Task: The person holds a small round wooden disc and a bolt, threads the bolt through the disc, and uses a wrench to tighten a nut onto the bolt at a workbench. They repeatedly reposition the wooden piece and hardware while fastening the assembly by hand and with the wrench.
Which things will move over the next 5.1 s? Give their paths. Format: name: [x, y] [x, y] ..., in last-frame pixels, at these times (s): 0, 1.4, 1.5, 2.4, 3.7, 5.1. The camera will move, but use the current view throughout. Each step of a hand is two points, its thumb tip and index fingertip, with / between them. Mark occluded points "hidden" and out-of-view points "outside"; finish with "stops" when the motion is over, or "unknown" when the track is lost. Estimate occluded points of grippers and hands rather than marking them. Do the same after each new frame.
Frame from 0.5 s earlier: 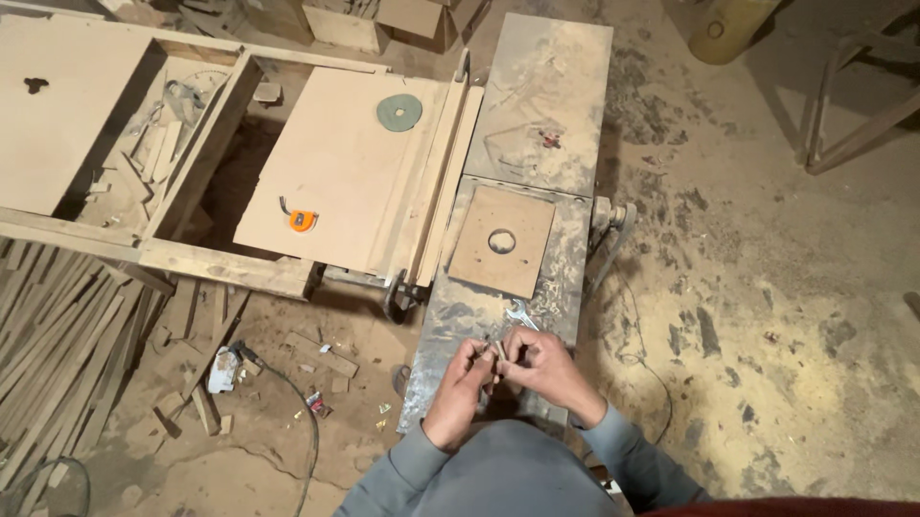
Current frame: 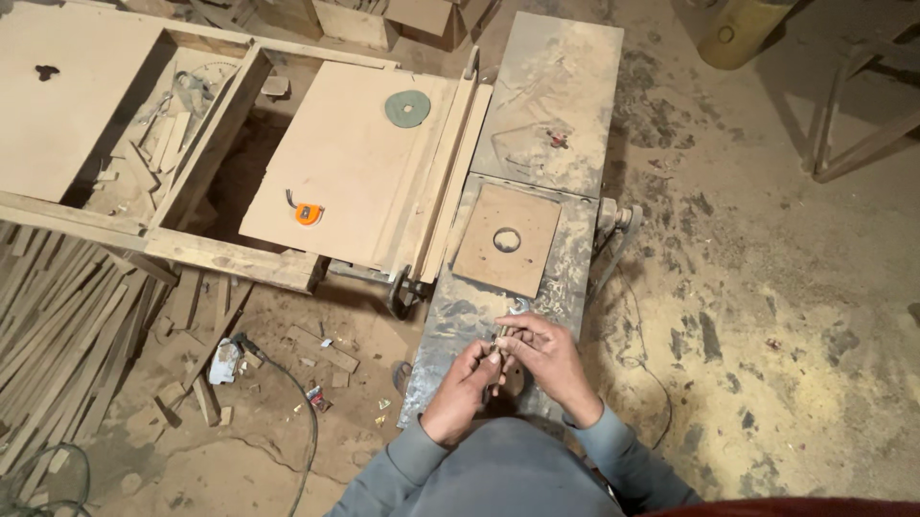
small round wooden disc with holes: hidden [509, 322] [516, 314] [501, 345] [514, 353] [519, 351]
metal bolt with nut: [499, 345] [512, 356] [520, 362] [537, 378] [480, 364] [500, 271]
silver open-end wrench: [519, 307] [519, 307] [519, 307] [519, 307] [519, 307] [641, 279]
left hand: [496, 358]/[504, 362] [507, 371]/[516, 375] [514, 376]/[522, 382] [531, 394]/[540, 394] [485, 363]/[475, 354] [518, 264]/[516, 257]
right hand: [504, 341]/[497, 323] [522, 332]/[508, 316] [537, 335]/[518, 312] [546, 358]/[520, 350] [498, 378]/[503, 349] [554, 319]/[555, 293]

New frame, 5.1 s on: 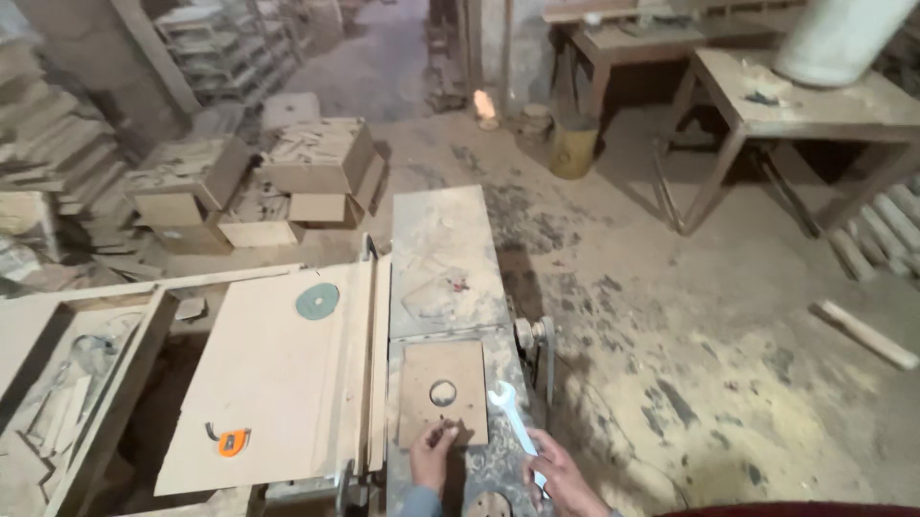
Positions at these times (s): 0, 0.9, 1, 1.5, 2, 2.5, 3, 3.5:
metal bolt with nut: [444, 429] [451, 436] [452, 437] [455, 440] [467, 434] stops
silver open-end wrench: [520, 434] [540, 431] [540, 433] [505, 412] [464, 405] [460, 392] [464, 411] [468, 391]
left hand: [458, 416]/[455, 409] [485, 402]/[478, 393] [487, 403]/[480, 393] [462, 438]/[456, 422] [470, 442]/[462, 429] stops
right hand: [512, 460]/[504, 432] [498, 474]/[490, 452] [498, 474]/[490, 451] [505, 482]/[499, 450] [507, 480]/[497, 442] [502, 476]/[495, 438] [508, 482]/[495, 452] [512, 477]/[507, 439]

